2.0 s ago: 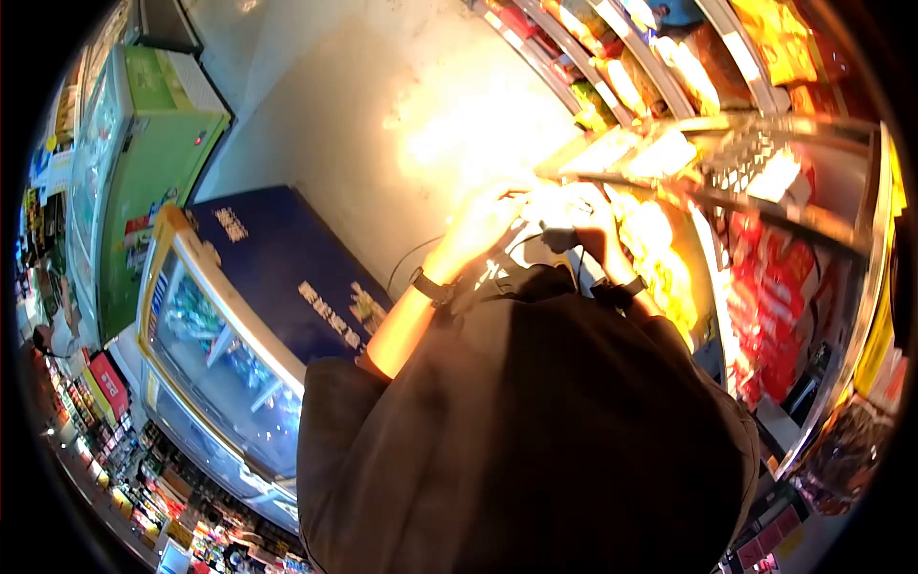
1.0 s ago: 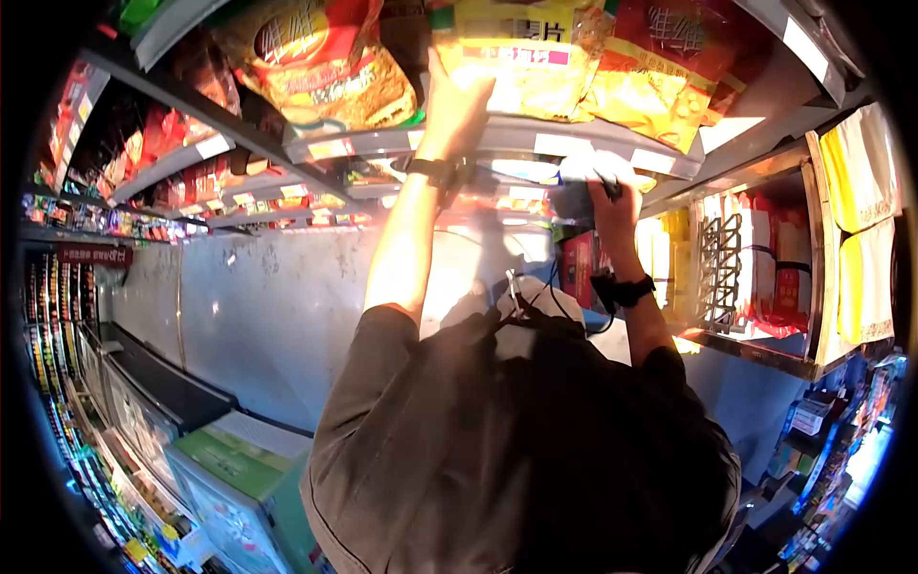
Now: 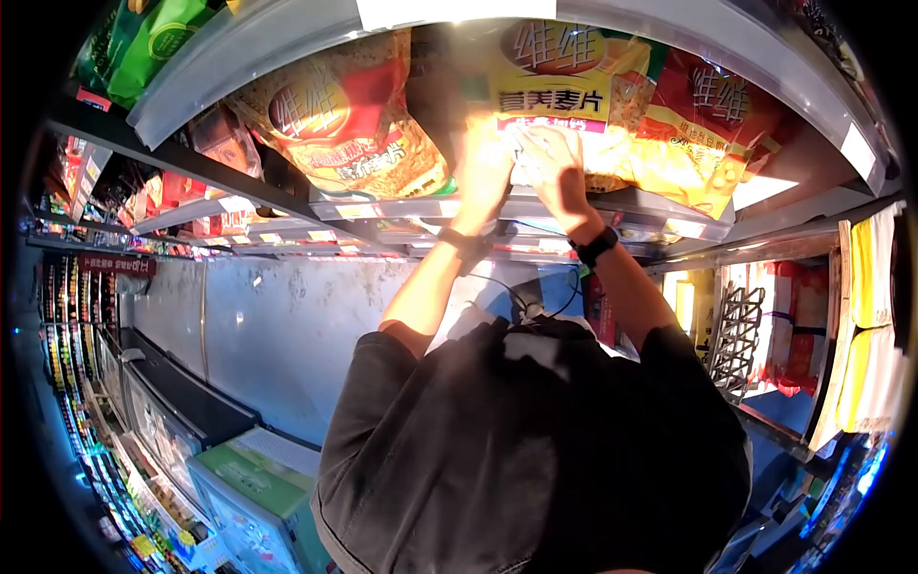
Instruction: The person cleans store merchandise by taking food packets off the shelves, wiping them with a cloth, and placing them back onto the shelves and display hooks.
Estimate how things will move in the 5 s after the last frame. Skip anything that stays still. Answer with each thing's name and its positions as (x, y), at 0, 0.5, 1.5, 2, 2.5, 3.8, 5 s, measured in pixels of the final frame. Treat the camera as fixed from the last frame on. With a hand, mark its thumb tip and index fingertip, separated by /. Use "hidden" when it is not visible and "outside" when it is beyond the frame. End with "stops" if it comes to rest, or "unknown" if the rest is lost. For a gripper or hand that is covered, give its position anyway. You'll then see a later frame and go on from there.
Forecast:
blue-grey cleaning cloth: (551, 209) (518, 169) (543, 185) (512, 180) (579, 185) (330, 202) (346, 176)
left hand: (515, 148)/(489, 132) (508, 164)/(489, 131) (493, 162)/(482, 133) (492, 156)/(484, 134) (495, 158)/(481, 127) (320, 197)/(291, 168) (329, 198)/(295, 170)
right hand: (527, 159)/(517, 135) (517, 166)/(508, 144) (545, 182)/(543, 166) (512, 194)/(501, 165) (582, 195)/(580, 176) (347, 217)/(317, 195) (362, 188)/(332, 166)

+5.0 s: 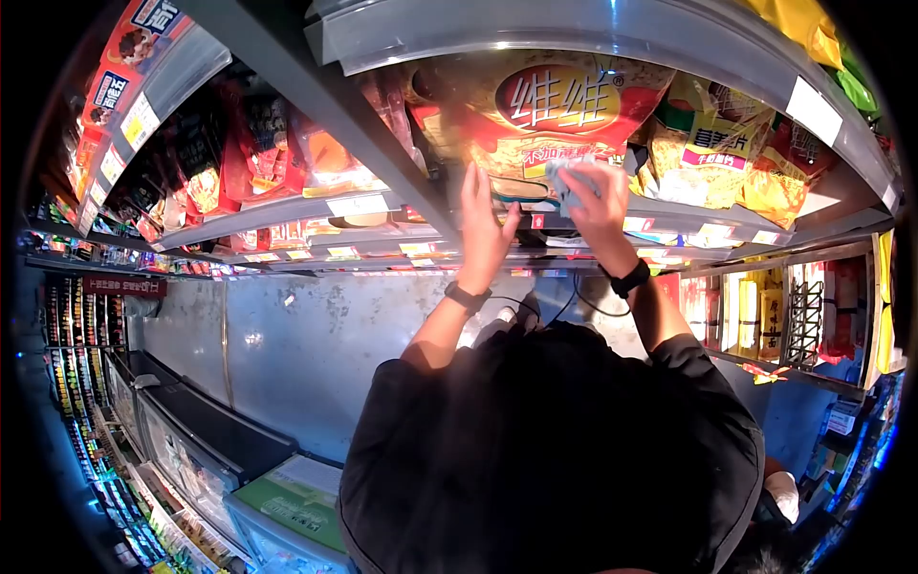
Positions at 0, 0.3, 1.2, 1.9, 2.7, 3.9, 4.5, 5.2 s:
blue-grey cleaning cloth: (571, 184) (560, 199) (494, 223) (255, 220) (242, 210) (208, 209) (228, 263) (211, 249)
red and black beef tallow hotpot base packet: (262, 148) (262, 148) (262, 148) (262, 148) (249, 150) (225, 244) (206, 225) (217, 234)
left hand: (515, 205)/(482, 168) (518, 204)/(485, 166) (483, 229)/(477, 186) (222, 176)/(219, 161) (216, 182)/(223, 178) (201, 259)/(214, 250) (185, 249)/(194, 240) (196, 259)/(205, 259)
right hand: (579, 199)/(564, 171) (572, 211)/(557, 190) (492, 229)/(483, 215) (261, 227)/(245, 215) (249, 216)/(231, 202) (212, 219)/(207, 208) (233, 265)/(222, 255) (220, 256)/(202, 244)

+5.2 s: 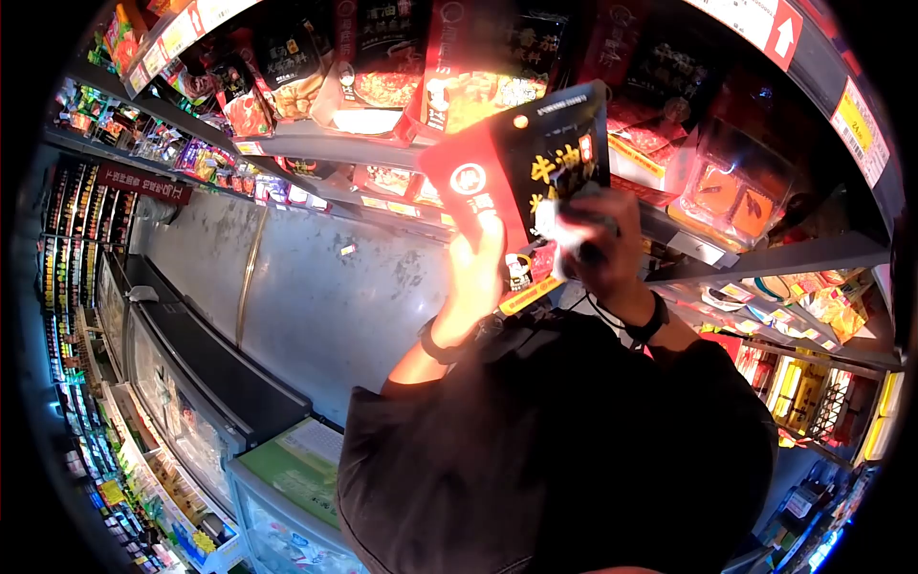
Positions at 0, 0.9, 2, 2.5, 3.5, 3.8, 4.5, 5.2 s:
blue-grey cleaning cloth: (562, 230) (528, 273) (532, 252) (521, 222) (628, 229) (659, 240) (710, 263) (650, 246)
red and black beef tallow hotpot base packet: (528, 194) (510, 193) (482, 236) (460, 240) (586, 219) (620, 244) (651, 107) (634, 108)
left hand: (493, 223)/(504, 229) (464, 214)/(477, 202) (477, 260)/(505, 199) (402, 283)/(480, 206) (586, 221)/(553, 139) (666, 264)/(583, 123) (647, 46)/(618, 14) (517, 54)/(508, 25)
right hand: (563, 244)/(564, 218) (530, 278)/(530, 266) (510, 263)/(512, 245) (505, 234)/(500, 210) (603, 253)/(612, 212) (662, 253)/(639, 218) (711, 260)/(705, 230) (638, 249)/(652, 226)

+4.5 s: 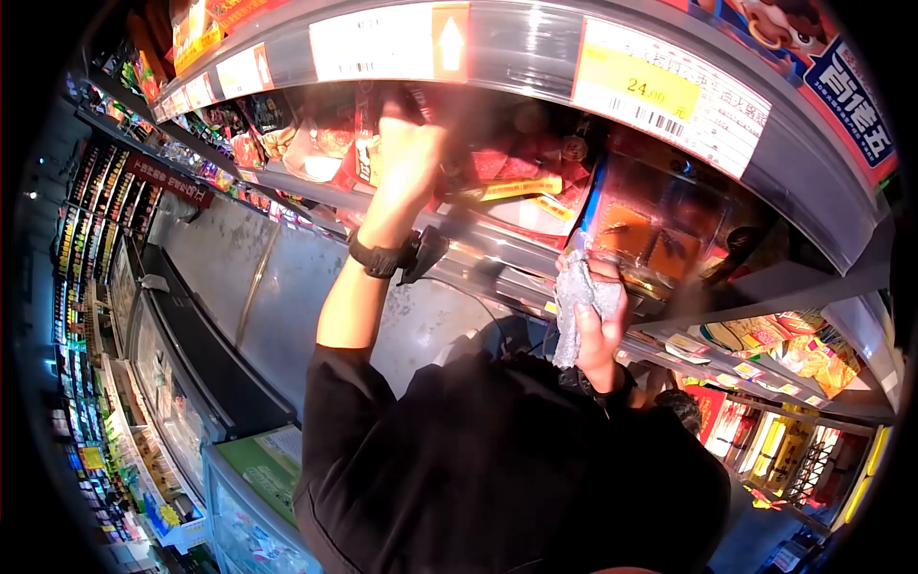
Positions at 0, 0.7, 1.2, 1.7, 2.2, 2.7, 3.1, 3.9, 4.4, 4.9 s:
blue-grey cleaning cloth: (579, 304) (502, 285) (339, 239) (295, 239) (293, 224) (279, 189) (271, 181) (260, 171) (261, 158) (280, 148)
red and black clear oil hotpot base packet: (326, 121) (326, 121) (326, 121) (320, 114) (312, 114) (286, 163) (291, 180) (286, 184) (313, 184) (305, 176)
left hand: (466, 97)/(449, 73) (386, 123)/(383, 97) (301, 136)/(301, 132) (294, 137)/(294, 132) (287, 125)/(292, 127) (257, 178)/(273, 167) (270, 204)/(289, 181) (271, 209)/(286, 187) (298, 210)/(310, 195) (287, 203)/(297, 185)
right hand: (577, 302)/(579, 271) (492, 287)/(504, 265) (333, 242)/(338, 224) (288, 243)/(297, 224) (287, 231)/(294, 211) (277, 202)/(276, 181) (277, 188)/(262, 173) (265, 176)/(255, 162) (266, 169)/(255, 154) (285, 158)/(274, 139)

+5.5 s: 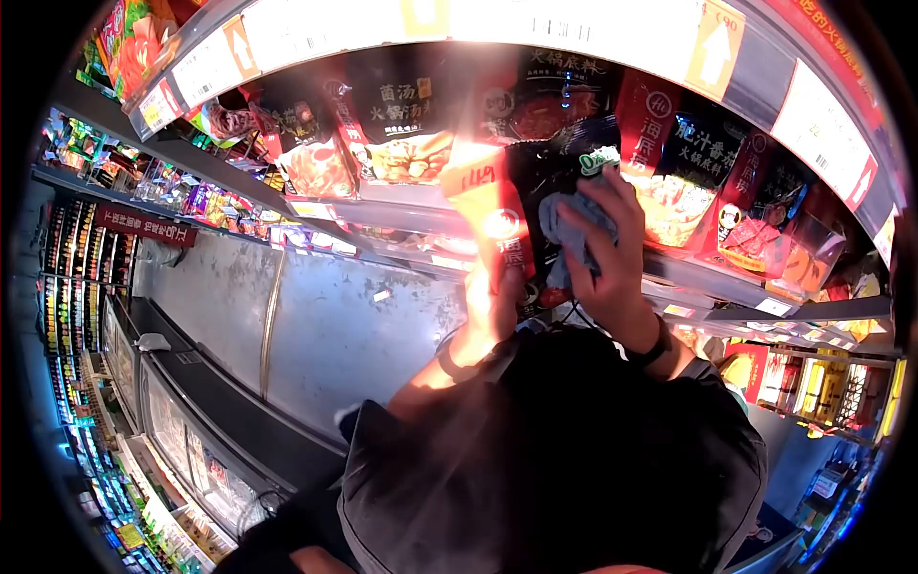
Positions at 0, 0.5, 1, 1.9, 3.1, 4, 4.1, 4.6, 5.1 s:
blue-grey cleaning cloth: (574, 230) (583, 234) (525, 250) (573, 228) (466, 277) (466, 324) (484, 312) (571, 263) (567, 280)
red and black clear oil hotpot base packet: (531, 218) (510, 210) (470, 207) (429, 229) (413, 270) (397, 268) (405, 264) (446, 188) (523, 119)
left hand: (513, 268)/(515, 238) (490, 264)/(500, 236) (480, 261)/(493, 238) (380, 250)/(388, 233) (476, 287)/(471, 238) (416, 276)/(422, 222) (390, 271)/(381, 207) (410, 208)/(418, 208) (502, 109)/(479, 104)
right hand: (578, 242)/(566, 207) (583, 247)/(573, 215) (530, 259)/(510, 239) (573, 224)/(562, 193) (457, 327)/(437, 274) (427, 383)/(416, 278) (444, 369)/(433, 282) (568, 271)/(578, 219) (567, 301)/(569, 255)

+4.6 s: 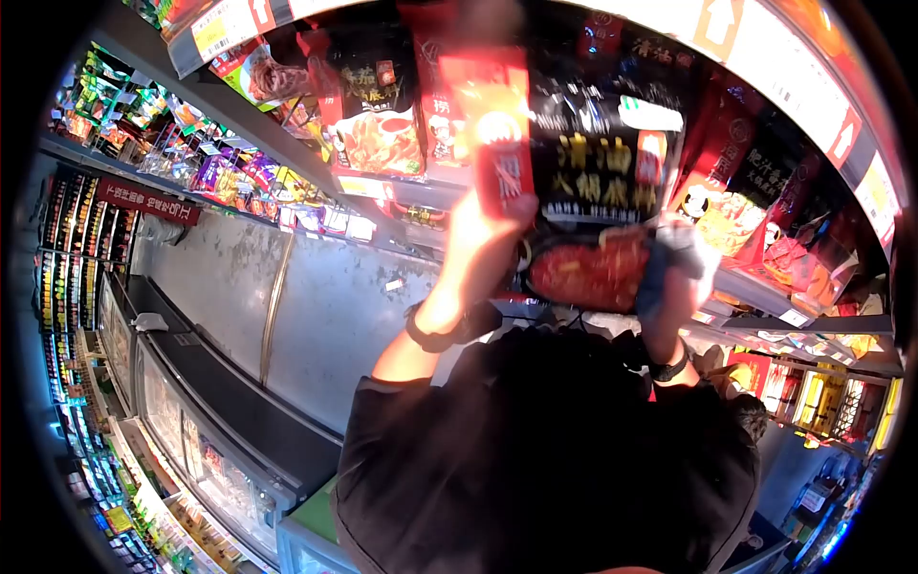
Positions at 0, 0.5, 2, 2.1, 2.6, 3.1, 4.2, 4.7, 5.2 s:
blue-grey cleaning cloth: (668, 265) (676, 281) (369, 219) (392, 214) (355, 194) (345, 192) (312, 181) (313, 174) (329, 200)
red and black clear oil hotpot base packet: (574, 179) (658, 126) (487, 102) stops
red and black tomato hotpot base packet: (370, 108) (370, 108) (380, 129) (379, 166) (366, 157) (346, 182) (315, 199) stops
left hand: (525, 194)/(528, 195) (628, 111)/(604, 100) (345, 161)/(337, 139) (341, 167)/(323, 144) (346, 185)/(356, 168) (329, 208)/(335, 188) (295, 218)/(313, 193) (297, 221)/(316, 195) (286, 219)/(306, 204)
right hand: (670, 273)/(672, 225) (675, 301)/(679, 259) (366, 229)/(365, 197) (388, 227)/(394, 196) (357, 203)/(349, 170) (345, 214)/(332, 181) (313, 191)/(302, 169) (316, 187)/(303, 164) (326, 215)/(321, 189)

